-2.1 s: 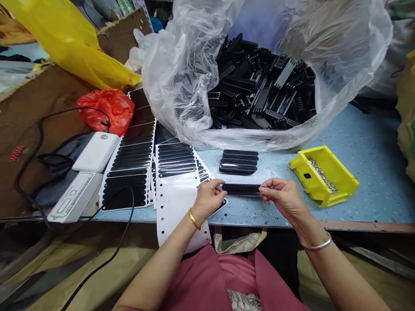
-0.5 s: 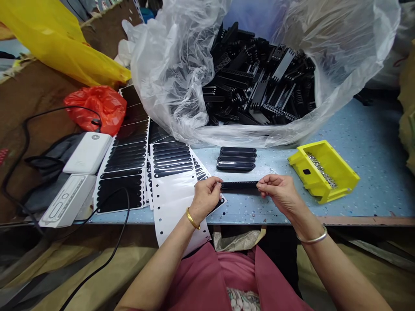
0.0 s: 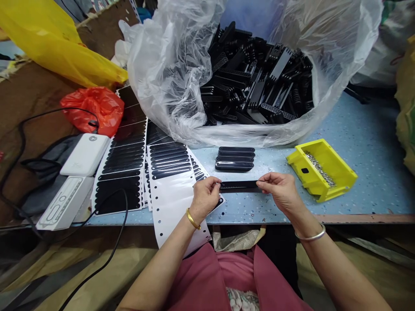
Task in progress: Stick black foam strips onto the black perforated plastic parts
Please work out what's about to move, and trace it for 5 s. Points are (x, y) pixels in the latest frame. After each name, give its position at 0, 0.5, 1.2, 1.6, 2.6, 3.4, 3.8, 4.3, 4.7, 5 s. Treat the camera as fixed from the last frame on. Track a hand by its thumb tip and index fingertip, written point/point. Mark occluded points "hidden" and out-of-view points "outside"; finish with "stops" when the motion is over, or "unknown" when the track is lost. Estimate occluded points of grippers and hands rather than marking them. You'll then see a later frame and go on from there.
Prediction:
black plastic part with foam strip: (239, 186) (239, 186) (238, 186) (238, 186) (238, 186) (239, 185) (239, 185) (238, 184) (251, 183) (248, 183)
left hand: (220, 185)/(222, 183) (218, 184)/(223, 183) (218, 185)/(223, 182) (218, 185)/(223, 183) (221, 184)/(223, 184) (220, 183)/(222, 186) (221, 183)/(222, 186) (221, 192)/(227, 179) (234, 200)/(247, 181) (232, 200)/(247, 182)
right hand: (255, 182)/(260, 183) (257, 184)/(262, 184) (253, 183)/(259, 184) (256, 183)/(261, 184) (253, 183)/(258, 183) (265, 177)/(268, 179) (254, 183)/(260, 179) (254, 181)/(263, 175) (246, 177)/(253, 187) (255, 175)/(254, 187)

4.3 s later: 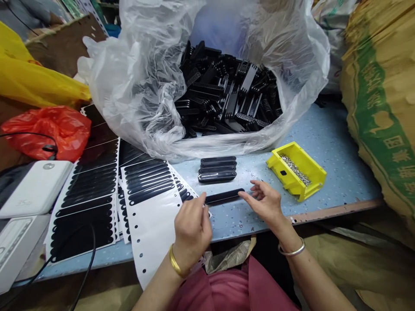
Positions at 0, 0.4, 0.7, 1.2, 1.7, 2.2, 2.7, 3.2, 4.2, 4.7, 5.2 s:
black plastic part with foam strip: (224, 197) (237, 193) (234, 194) (230, 195) (225, 195) (221, 194) (219, 184) (221, 182) (225, 195) (225, 195) hidden
stack of foam-covered black parts: (217, 169) (217, 169) (217, 169) (217, 169) (217, 169) (217, 169) (218, 170) (220, 170) (223, 182) stops
left hand: (207, 209)/(211, 194) (222, 214)/(232, 193) (220, 215)/(232, 194) (213, 221)/(230, 199) (198, 204)/(199, 195) (206, 190)/(208, 195) (204, 191)/(203, 168) (207, 186)/(201, 160) (200, 174)/(202, 164) (158, 162)/(172, 151) (210, 184)/(202, 163)
right hand: (239, 192)/(248, 183) (232, 188)/(240, 197) (240, 184)/(241, 196) (241, 184)/(242, 197) (247, 183)/(246, 196) (231, 184)/(232, 190) (234, 187)/(234, 169) (240, 169)/(232, 162) (245, 163)/(236, 165) (278, 157)/(263, 161) (230, 175)/(239, 164)

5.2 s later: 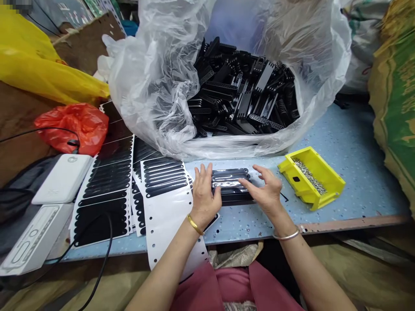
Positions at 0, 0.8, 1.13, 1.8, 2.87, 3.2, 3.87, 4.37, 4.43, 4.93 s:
stack of foam-covered black parts: (231, 186) (229, 184) (231, 185) (233, 184) (230, 188) (230, 187) (232, 190) (232, 197) (235, 195) (274, 196)
left hand: (219, 186)/(212, 164) (221, 190)/(210, 197) (219, 189)/(207, 194) (227, 186)/(219, 164) (220, 170)/(225, 172) (212, 168)/(215, 162) (222, 209)/(226, 175) (231, 217)/(233, 186) (237, 235)/(235, 209) (207, 257)/(205, 245)
right hand: (240, 178)/(250, 167) (231, 186)/(240, 194) (248, 181)/(259, 194) (243, 187)/(251, 198) (225, 169)/(228, 173) (256, 163)/(248, 163) (230, 199)/(234, 172) (237, 213)/(235, 184) (240, 214)/(238, 184) (278, 203)/(273, 196)

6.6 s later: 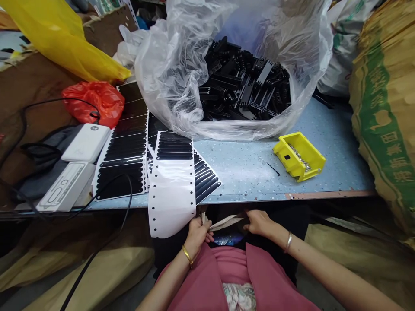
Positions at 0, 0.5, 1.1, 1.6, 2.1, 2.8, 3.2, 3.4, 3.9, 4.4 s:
beige cloth bag: (226, 224) (233, 222) (237, 207) stops
black perforated plastic part: hidden hidden hidden (205, 121) (207, 120) (220, 150) (228, 155) (233, 161) (226, 162) (224, 163)
black perforated plastic part: hidden hidden (254, 106) (231, 120) (224, 123) (240, 156) (235, 156) (238, 158) (228, 157) (224, 158)
left hand: (216, 219)/(210, 225) (220, 213)/(214, 222) (218, 150)/(222, 150) (215, 143)/(218, 142) (212, 122)/(205, 124) (217, 159)/(214, 156) (232, 167)/(228, 168) (228, 167)/(230, 167) (218, 167)/(219, 160) (220, 127)/(222, 121)
right hand: (245, 226)/(244, 220) (258, 222)/(259, 230) (258, 112)/(258, 116) (234, 131)/(236, 129) (234, 134)/(231, 131) (244, 165)/(248, 159) (239, 165)/(241, 166) (238, 166)/(243, 163) (237, 167)/(237, 160) (251, 122)/(251, 119)

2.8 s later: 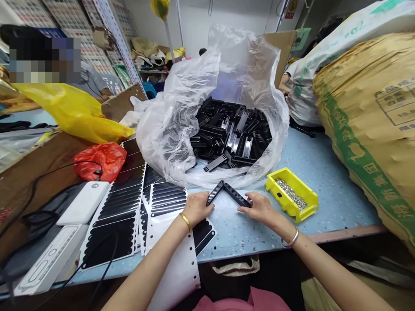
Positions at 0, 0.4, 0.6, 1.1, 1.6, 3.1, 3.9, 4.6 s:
black perforated plastic part: (215, 192) (223, 197) (229, 202) (222, 205) (221, 206) (220, 208) (223, 203) (225, 201)
black perforated plastic part: (236, 195) (231, 195) (234, 199) (224, 199) (220, 200) (220, 200) (222, 199) (225, 195)
black perforated plastic part: hidden hidden hidden hidden (216, 156) (229, 229) (234, 214) (227, 209)
black perforated plastic part: hidden hidden hidden hidden (238, 157) (229, 235) (235, 223) (227, 216)
left hand: (212, 203)/(210, 200) (228, 211)/(224, 212) (224, 212)/(227, 211) (214, 213)/(215, 204) (213, 169)/(215, 163) (217, 215)/(220, 202) (220, 220)/(227, 218) (206, 199)/(208, 192)
right hand: (240, 207)/(244, 199) (236, 207)/(238, 208) (234, 209)/(239, 204) (234, 210)/(233, 202) (242, 161)/(241, 158) (243, 228)/(240, 234) (254, 225)/(251, 221) (241, 220)/(237, 202)

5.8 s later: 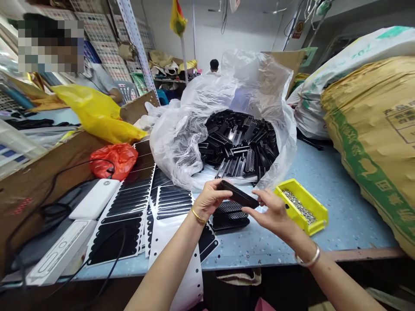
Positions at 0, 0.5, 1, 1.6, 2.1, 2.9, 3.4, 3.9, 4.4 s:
black perforated plastic part: (230, 217) (230, 217) (230, 217) (230, 217) (230, 217) (230, 217) (230, 217) (234, 214) (234, 209)
black perforated plastic part: (231, 225) (231, 225) (231, 225) (231, 225) (231, 225) (231, 225) (231, 225) (235, 221) (235, 216)
black perforated plastic part: (237, 194) (241, 231) (236, 231) (235, 226) (235, 226) (235, 226) (235, 224) (234, 227) (235, 223)
black perforated plastic part: hidden hidden hidden hidden hidden (227, 166) (227, 175) stops
left hand: (236, 193)/(232, 187) (232, 238)/(234, 230) (218, 236)/(215, 215) (217, 229)/(222, 200) (213, 200)/(220, 190) (214, 176)/(221, 174) (221, 197)/(222, 188) (219, 197)/(220, 192) (216, 196)/(221, 193)
right hand: (244, 205)/(248, 197) (255, 239)/(252, 232) (248, 233)/(253, 232) (230, 191)/(233, 189) (242, 168)/(245, 165) unknown

